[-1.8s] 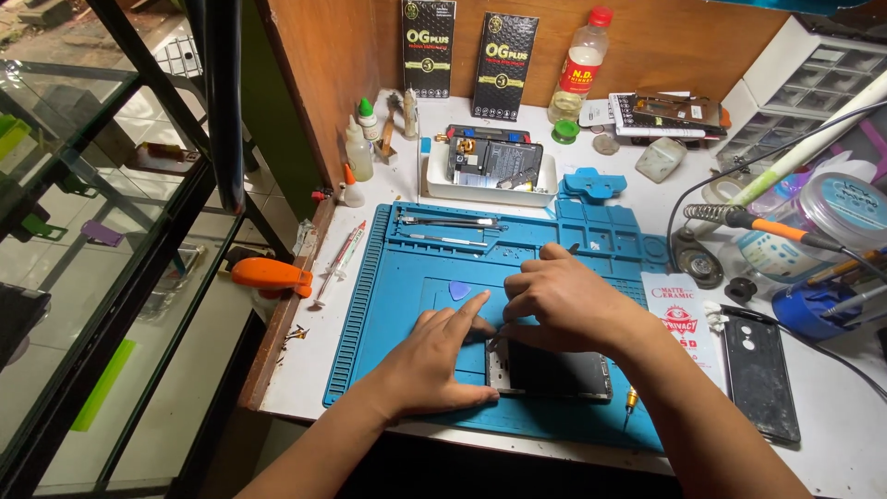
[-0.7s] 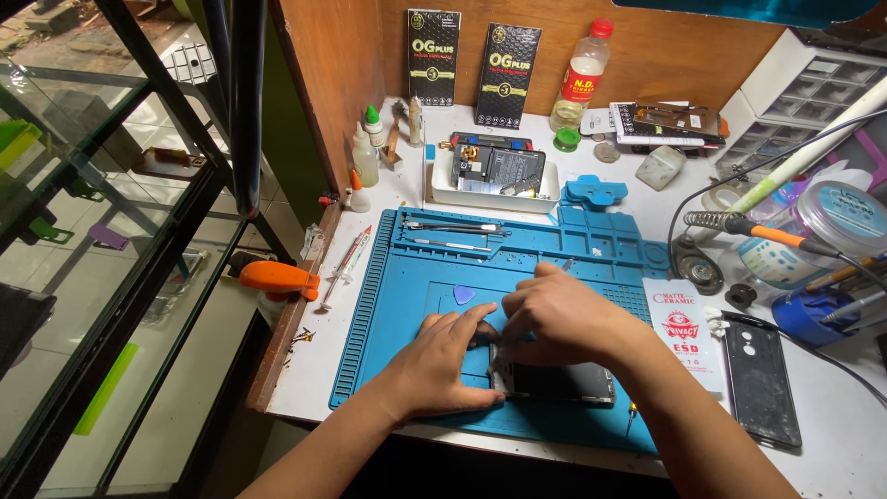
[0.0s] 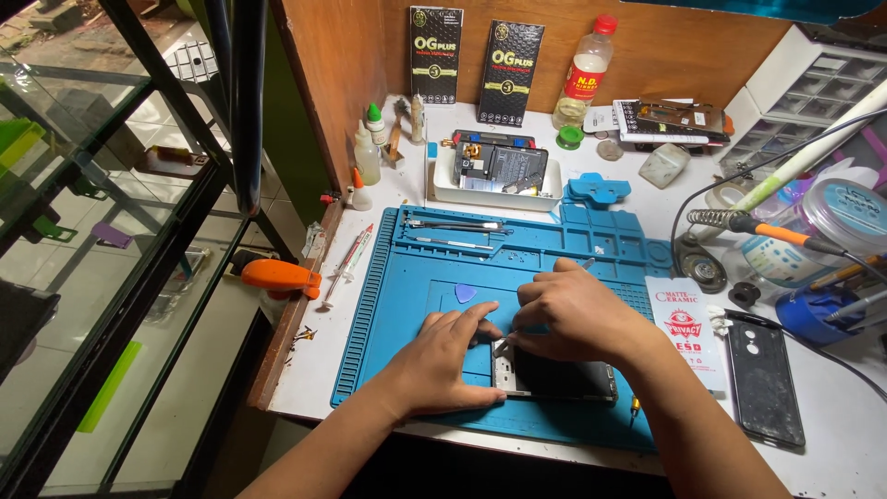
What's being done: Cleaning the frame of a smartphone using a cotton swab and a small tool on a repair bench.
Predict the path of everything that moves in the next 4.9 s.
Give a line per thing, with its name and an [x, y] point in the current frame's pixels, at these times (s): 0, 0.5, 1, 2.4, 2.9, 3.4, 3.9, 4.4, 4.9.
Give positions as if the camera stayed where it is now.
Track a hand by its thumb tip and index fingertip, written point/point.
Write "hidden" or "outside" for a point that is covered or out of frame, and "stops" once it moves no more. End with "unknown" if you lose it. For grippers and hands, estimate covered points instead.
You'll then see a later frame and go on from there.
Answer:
thin metal scraping tool: [543, 305] [544, 308] [548, 315] [571, 403] [572, 409] [576, 411] [549, 384] [551, 361] [557, 366]
left hand: [500, 400]/[498, 307] [500, 401]/[499, 309] [500, 402]/[499, 311] [499, 357]/[497, 335] [491, 338]/[481, 343] [488, 347]/[482, 338] [491, 402]/[489, 329] [494, 397]/[493, 318] [494, 399]/[490, 328]
right hand: [512, 343]/[529, 340] [513, 344]/[535, 342] [511, 349]/[539, 350] [555, 396]/[557, 386] [557, 403]/[559, 388] [555, 402]/[559, 389] [537, 372]/[527, 360] [522, 357]/[517, 344] [519, 363]/[525, 358]

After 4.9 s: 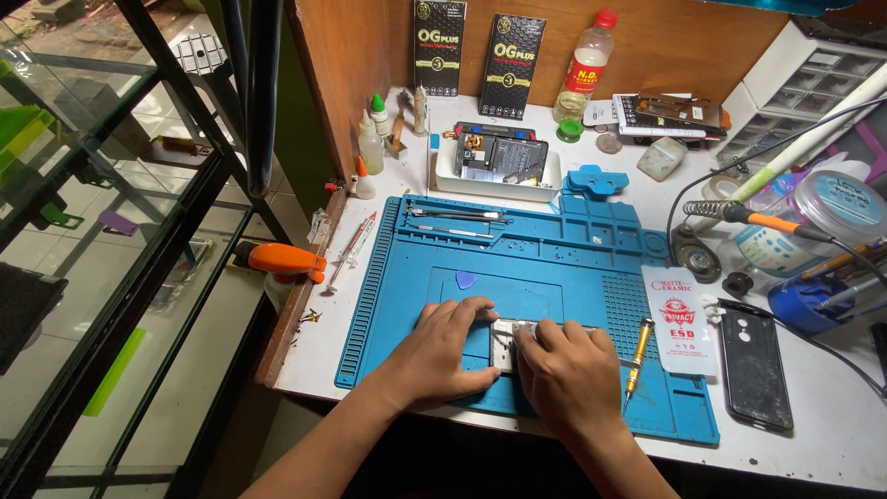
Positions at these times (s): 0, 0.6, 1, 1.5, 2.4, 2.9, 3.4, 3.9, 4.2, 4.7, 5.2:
thin metal scraping tool: [557, 347] [560, 342] [567, 349] [564, 339] [566, 339] [565, 346] [563, 308] [552, 283] [545, 289] [542, 292] [538, 297]
right hand: [521, 343]/[526, 338] [524, 331]/[529, 341] [521, 344]/[526, 342] [522, 334]/[528, 337] [520, 337]/[530, 344] [523, 352]/[533, 362] [521, 327]/[531, 328] [516, 320]/[524, 315] [511, 329]/[519, 323] [508, 326]/[526, 324] [503, 330]/[517, 325]

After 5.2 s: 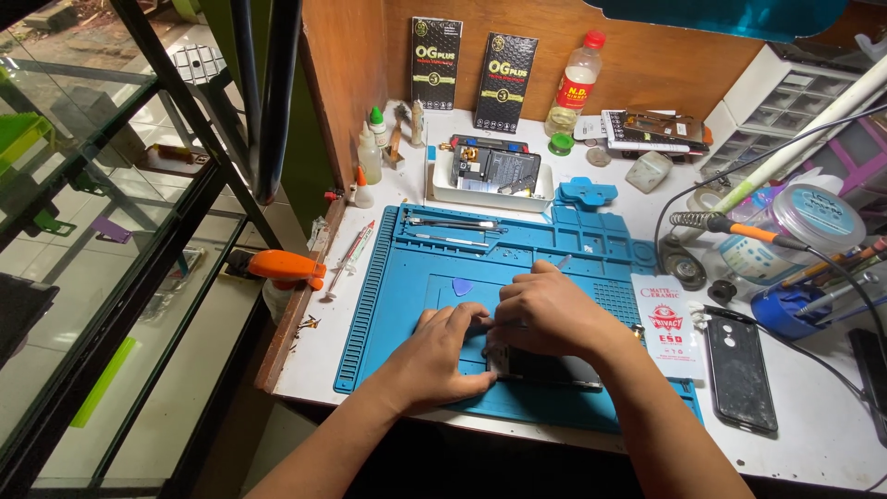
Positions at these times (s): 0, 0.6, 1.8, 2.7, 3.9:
right hand: [495, 337]/[509, 333] [496, 332]/[516, 329] [501, 347]/[522, 348] [500, 340]/[519, 341] [505, 329]/[525, 332]

